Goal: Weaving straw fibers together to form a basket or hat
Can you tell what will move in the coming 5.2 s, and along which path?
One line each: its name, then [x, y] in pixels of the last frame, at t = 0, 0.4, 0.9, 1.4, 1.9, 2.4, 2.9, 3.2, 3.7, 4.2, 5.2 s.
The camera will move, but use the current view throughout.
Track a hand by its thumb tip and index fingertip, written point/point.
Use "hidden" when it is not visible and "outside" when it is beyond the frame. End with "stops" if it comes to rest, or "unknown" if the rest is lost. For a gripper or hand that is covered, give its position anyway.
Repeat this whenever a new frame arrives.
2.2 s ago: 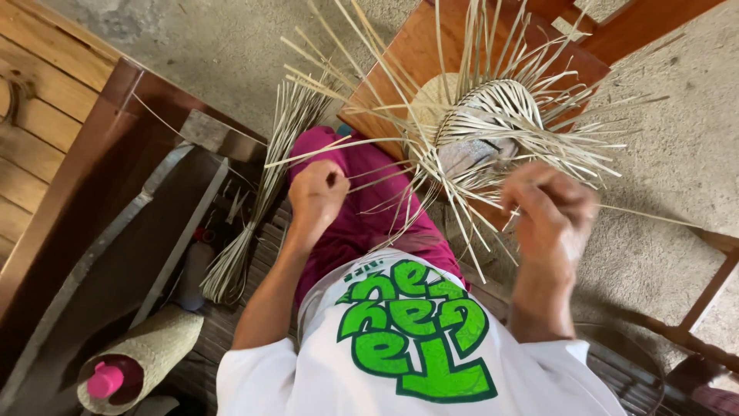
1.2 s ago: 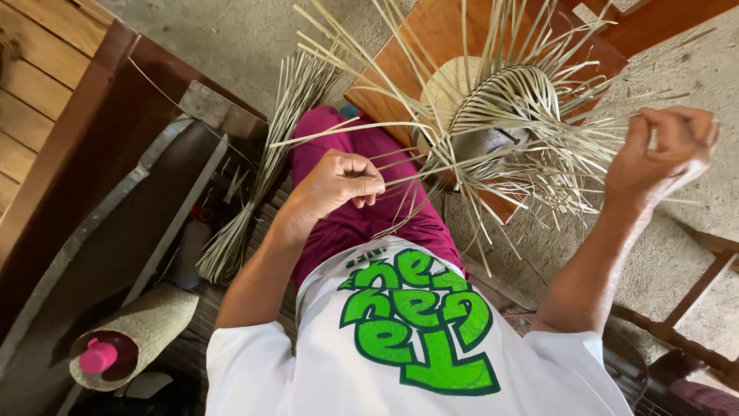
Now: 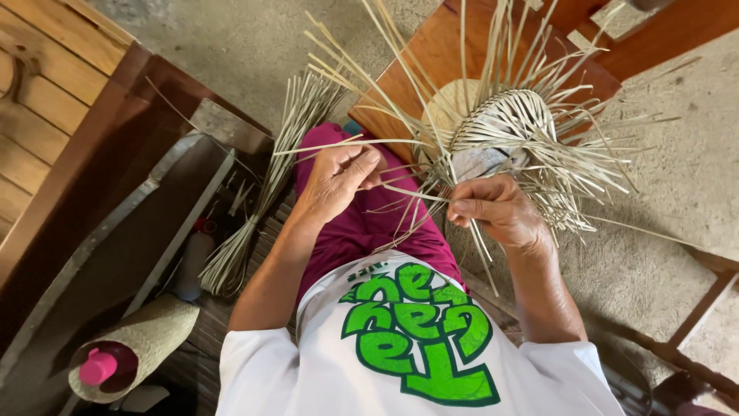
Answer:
left hand: [374, 157]/[385, 166] [395, 184]/[394, 184] [410, 167]/[418, 157] [361, 195]/[354, 196] [332, 203]/[324, 198] [433, 162]/[429, 160] [432, 160]/[425, 164] [436, 163]/[431, 164] [431, 163]/[427, 166] stops
right hand: [457, 205]/[457, 212] [458, 191]/[451, 195] [478, 164]/[478, 165] [450, 158]/[451, 153] [445, 159]/[449, 154] [442, 152]/[448, 155] [488, 133]/[494, 138] [444, 167]/[459, 171] [457, 181]/[470, 171] [439, 173]/[431, 143] [436, 162]/[428, 157]

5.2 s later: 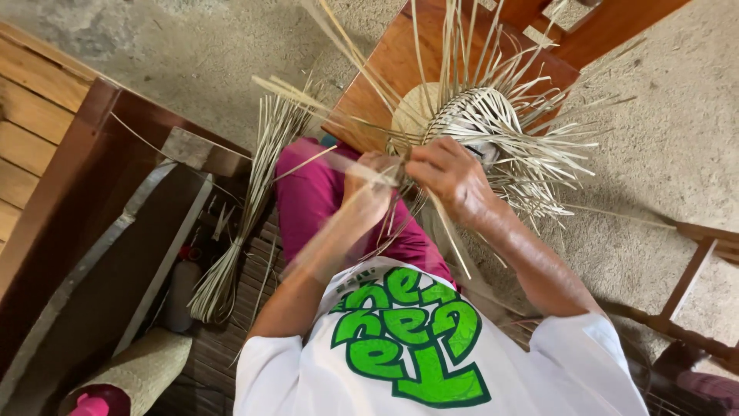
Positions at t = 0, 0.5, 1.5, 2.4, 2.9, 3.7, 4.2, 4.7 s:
left hand: [404, 171]/[406, 171] [406, 168]/[403, 168] [410, 167]/[404, 168] [418, 159]/[405, 176] [422, 166]/[410, 175] [416, 160]/[383, 182] [418, 162]/[408, 170] [405, 214]/[397, 210]
right hand: [409, 168]/[401, 164] [408, 163]/[403, 155] [417, 160]/[411, 157] [420, 182]/[427, 165] [427, 201]/[428, 198] [537, 313]/[535, 310] [473, 276]/[466, 272] [406, 215]/[402, 194]

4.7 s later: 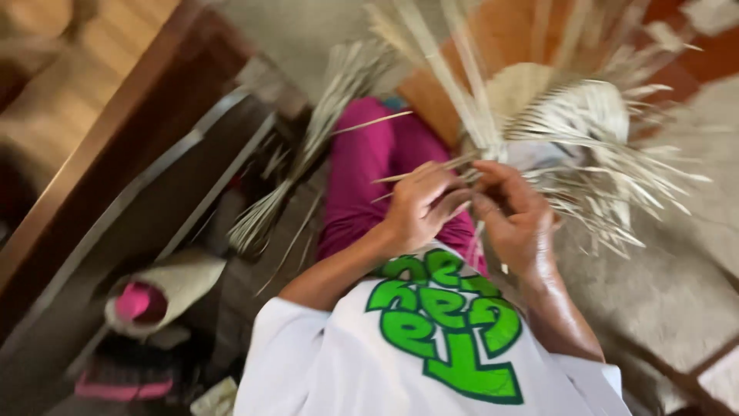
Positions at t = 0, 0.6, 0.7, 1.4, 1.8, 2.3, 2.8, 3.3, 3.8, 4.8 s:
partly woven straw hat: [536, 127] [548, 129] [550, 126] [549, 129] [548, 130] [545, 134] [558, 131] [546, 130] stops
short straw offcut: [425, 176] [340, 159] [317, 178] [322, 190] stops
left hand: [476, 197]/[468, 191] [308, 158]/[304, 153] [296, 166]/[283, 147] [499, 160]/[494, 158] [497, 155]/[494, 149] [500, 156]/[499, 154] [511, 145]/[501, 142] [478, 162]/[477, 157] stops
right hand: [472, 198]/[476, 175] [482, 206]/[482, 204] [509, 194]/[509, 191] [510, 181]/[505, 172] [507, 158]/[504, 138] [496, 159]/[495, 151] [455, 191]/[455, 195] [499, 169]/[513, 160] [496, 173]/[525, 136] [485, 146]/[479, 139]

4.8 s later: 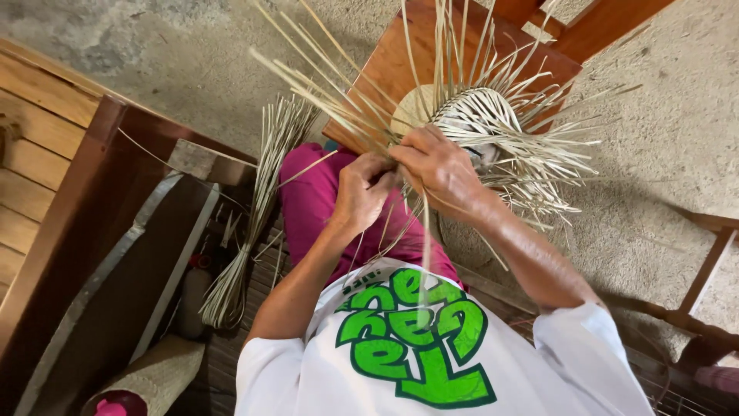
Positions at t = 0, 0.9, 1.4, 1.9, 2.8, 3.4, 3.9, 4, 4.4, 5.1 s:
left hand: [397, 177]/[400, 171] [400, 171]/[399, 176] [403, 173]/[398, 168] [405, 168]/[401, 169] [407, 169]/[401, 167] stops
right hand: [402, 163]/[395, 158] [402, 169]/[400, 173] [398, 155]/[400, 161] [422, 157]/[413, 157] [409, 158]/[404, 157] [400, 151]/[402, 151] [418, 167]/[420, 167] [418, 167]/[420, 167] [422, 168]/[421, 167] [403, 136]/[412, 143]

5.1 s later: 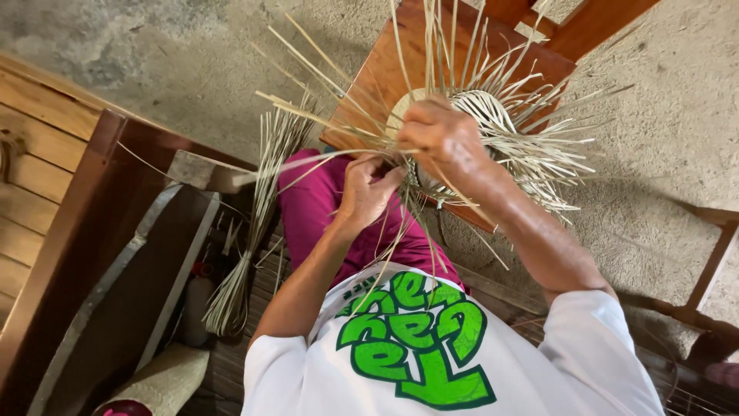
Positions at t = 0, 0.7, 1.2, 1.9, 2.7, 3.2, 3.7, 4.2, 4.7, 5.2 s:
left hand: [407, 171]/[404, 171] [406, 163]/[396, 175] [410, 165]/[402, 162] [406, 163]/[400, 159] [409, 164]/[404, 165] [405, 167]/[404, 162] [403, 169]/[400, 160] [410, 163]/[403, 156] [409, 161]/[408, 161] [420, 149]/[410, 156]
right hand: [397, 140]/[406, 146] [416, 165]/[412, 170] [387, 131]/[407, 138] [404, 149]/[411, 146] [428, 152]/[432, 162] [430, 156]/[430, 161] [417, 145]/[421, 152] [414, 157]/[412, 154] [410, 161]/[406, 156] [360, 220]/[366, 221]

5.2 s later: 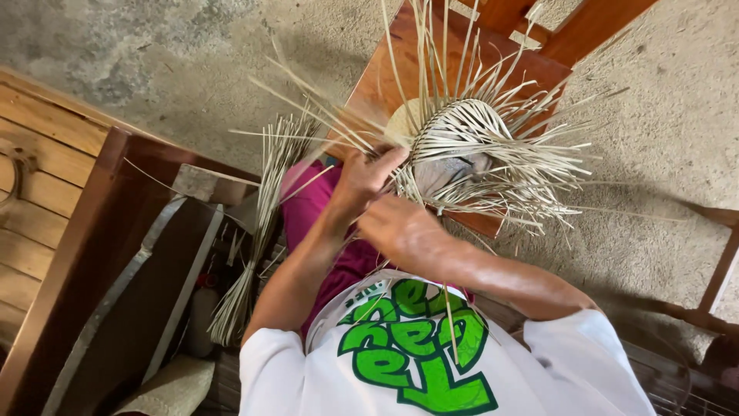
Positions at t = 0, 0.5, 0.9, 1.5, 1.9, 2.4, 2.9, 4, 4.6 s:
left hand: [417, 155]/[407, 163] [392, 189]/[392, 183] [389, 188]/[390, 182] [390, 183]/[387, 182] [395, 180]/[392, 185] [396, 171]/[391, 181] [396, 177]/[395, 176] [399, 177]/[392, 185] [404, 169]/[404, 168]
right hand: [360, 227]/[366, 228] [406, 204]/[426, 188] [441, 160]/[423, 138] [386, 168]/[390, 170] [401, 174]/[397, 179] [394, 167]/[397, 166] [392, 159]/[398, 167] [404, 164]/[407, 168] [404, 171]/[415, 171]

